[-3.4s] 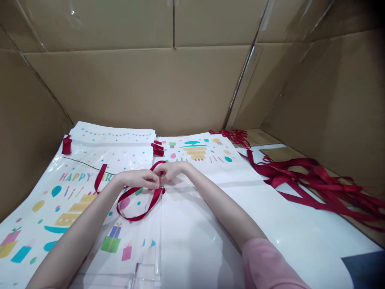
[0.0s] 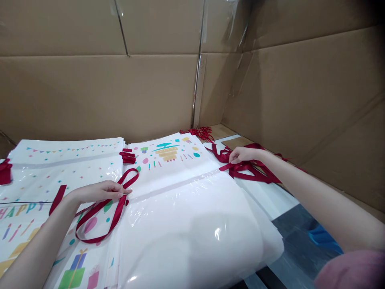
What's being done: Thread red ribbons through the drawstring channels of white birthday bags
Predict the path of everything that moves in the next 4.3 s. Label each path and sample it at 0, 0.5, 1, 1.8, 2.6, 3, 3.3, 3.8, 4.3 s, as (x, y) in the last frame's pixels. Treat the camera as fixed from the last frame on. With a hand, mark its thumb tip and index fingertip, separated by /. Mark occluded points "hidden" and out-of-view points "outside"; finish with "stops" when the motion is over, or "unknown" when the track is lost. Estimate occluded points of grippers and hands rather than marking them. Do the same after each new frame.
red ribbon: (117, 215) (117, 215) (117, 216) (107, 217) (114, 222) (117, 222) (118, 222) (119, 221) (121, 219)
thin metal threading wire: hidden hidden (48, 202) (32, 197) (54, 195) (47, 196) (41, 197) (41, 200) (50, 201)
right hand: (232, 166)/(231, 166) (234, 165)/(230, 165) (223, 160)/(223, 160) (127, 201)/(124, 201) (126, 200)/(128, 200) (126, 200)/(129, 198) (127, 198)/(129, 198) (128, 197)/(129, 197) (132, 194)/(129, 197)

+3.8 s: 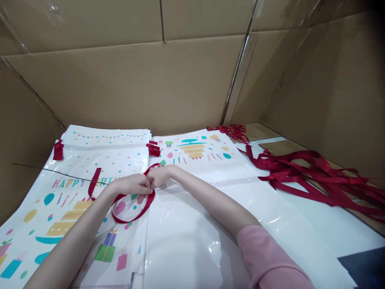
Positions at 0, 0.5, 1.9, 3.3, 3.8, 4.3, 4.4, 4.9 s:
red ribbon: (144, 210) (146, 209) (124, 194) (132, 196) stops
thin metal threading wire: (84, 179) (90, 181) (93, 194) (113, 187) (110, 187) (111, 187) stops
left hand: (154, 192)/(143, 201) (158, 190)/(143, 199) (151, 190)/(154, 196) (77, 184)/(72, 178) (75, 189)/(67, 182) unknown

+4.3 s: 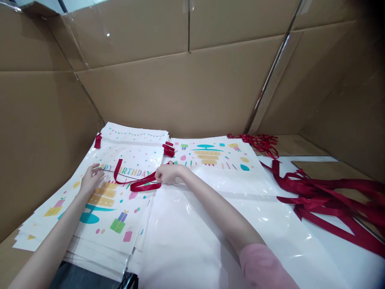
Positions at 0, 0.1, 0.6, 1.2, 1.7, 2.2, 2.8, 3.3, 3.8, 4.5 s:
white birthday drawstring bag: (220, 241) (220, 241) (220, 242) (220, 243) (220, 243) (221, 244) (222, 243) (221, 242) (215, 244) (201, 248)
red ribbon: (144, 186) (144, 186) (144, 185) (152, 180) (150, 178) (150, 176) (152, 184) (128, 182) (107, 179) (114, 183)
thin metal threading wire: (129, 176) (129, 176) (131, 177) (144, 179) (202, 191) (204, 191) (205, 191) (202, 191) (205, 192) (260, 184)
right hand: (165, 180)/(163, 185) (165, 181)/(163, 185) (166, 181)/(163, 183) (165, 180)/(163, 184) (164, 181)/(162, 186) (162, 180)/(160, 185) (163, 179)/(159, 184) (165, 179)/(160, 185) (157, 182)/(154, 188) (224, 177)/(229, 182)

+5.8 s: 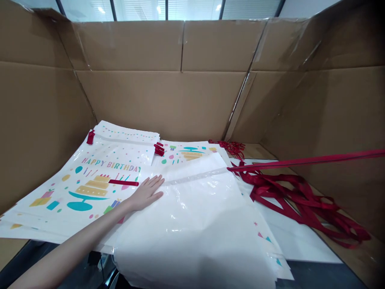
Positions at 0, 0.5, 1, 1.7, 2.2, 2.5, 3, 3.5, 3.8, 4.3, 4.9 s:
white birthday drawstring bag: hidden (195, 221) (192, 229) (195, 226) stops
red ribbon: hidden hidden hidden (206, 184) (207, 180) (203, 180) (201, 173) (200, 174) (204, 179) (204, 181) (199, 180)
thin metal threading wire: hidden hidden hidden (146, 178) (149, 175) (150, 177) (152, 171) (148, 173) (146, 173) stops

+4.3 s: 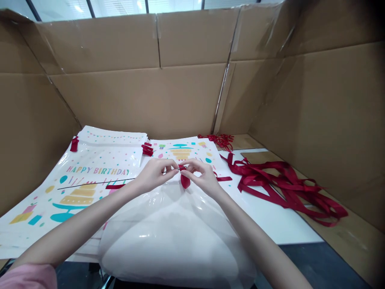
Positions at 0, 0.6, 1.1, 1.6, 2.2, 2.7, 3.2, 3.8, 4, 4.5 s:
white birthday drawstring bag: (177, 225) (177, 225) (175, 225) (181, 225) (184, 227) (203, 235) (296, 209) (215, 279) (212, 271) (204, 220)
red ribbon: (185, 178) (181, 178) (176, 174) (168, 191) (163, 198) (149, 172) (99, 206) (93, 228) (98, 213) (108, 190)
thin metal threading wire: (123, 180) (123, 177) (79, 175) (38, 208) outside outside hidden outside outside outside
left hand: (178, 170)/(178, 173) (178, 169)/(177, 174) (142, 149)/(141, 153) (125, 161)/(125, 166) (106, 174)/(107, 178) (55, 169)/(66, 168) (3, 173)/(17, 170) (45, 181)/(57, 178) (66, 166)/(73, 166) (89, 151)/(91, 155)
right hand: (182, 171)/(181, 166) (180, 176)/(186, 181) (217, 200)/(226, 203) (218, 198)/(228, 200) (222, 186)/(223, 186) (229, 132)/(224, 121) (119, 144)/(118, 136) (149, 227)/(153, 195) (137, 258)/(145, 205) (135, 251)/(136, 207)

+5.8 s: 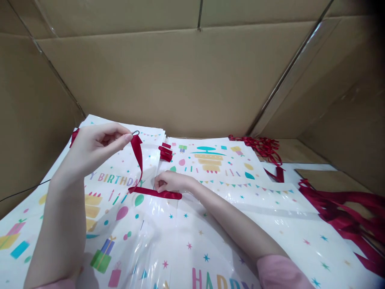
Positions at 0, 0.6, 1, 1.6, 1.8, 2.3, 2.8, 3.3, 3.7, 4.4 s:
white birthday drawstring bag: (241, 249) (237, 249) (238, 252) (250, 262) stops
red ribbon: (138, 183) (138, 185) (139, 187) (153, 211) (155, 215) (156, 215) (156, 213) (158, 209) stops
thin metal threading wire: (45, 181) (47, 181) (57, 174) (131, 166) (137, 169) (137, 169) (137, 168) (128, 166) (128, 169) (143, 169)
left hand: (131, 137)/(131, 144) (133, 138)/(130, 144) (138, 144)/(135, 150) (174, 196)/(171, 198) (175, 200)/(173, 203) (174, 200)/(173, 204) (176, 198)/(175, 202) (178, 194)/(173, 199) (178, 194)/(173, 199) (180, 195)/(178, 195)
right hand: (161, 191)/(159, 193) (159, 192)/(158, 192) (161, 190)/(161, 192) (186, 212)/(185, 219) (186, 213)/(185, 220) (185, 210)/(180, 211) (182, 216)/(178, 202) (182, 215)/(183, 202) (182, 216)/(184, 195) (182, 215)/(182, 198)

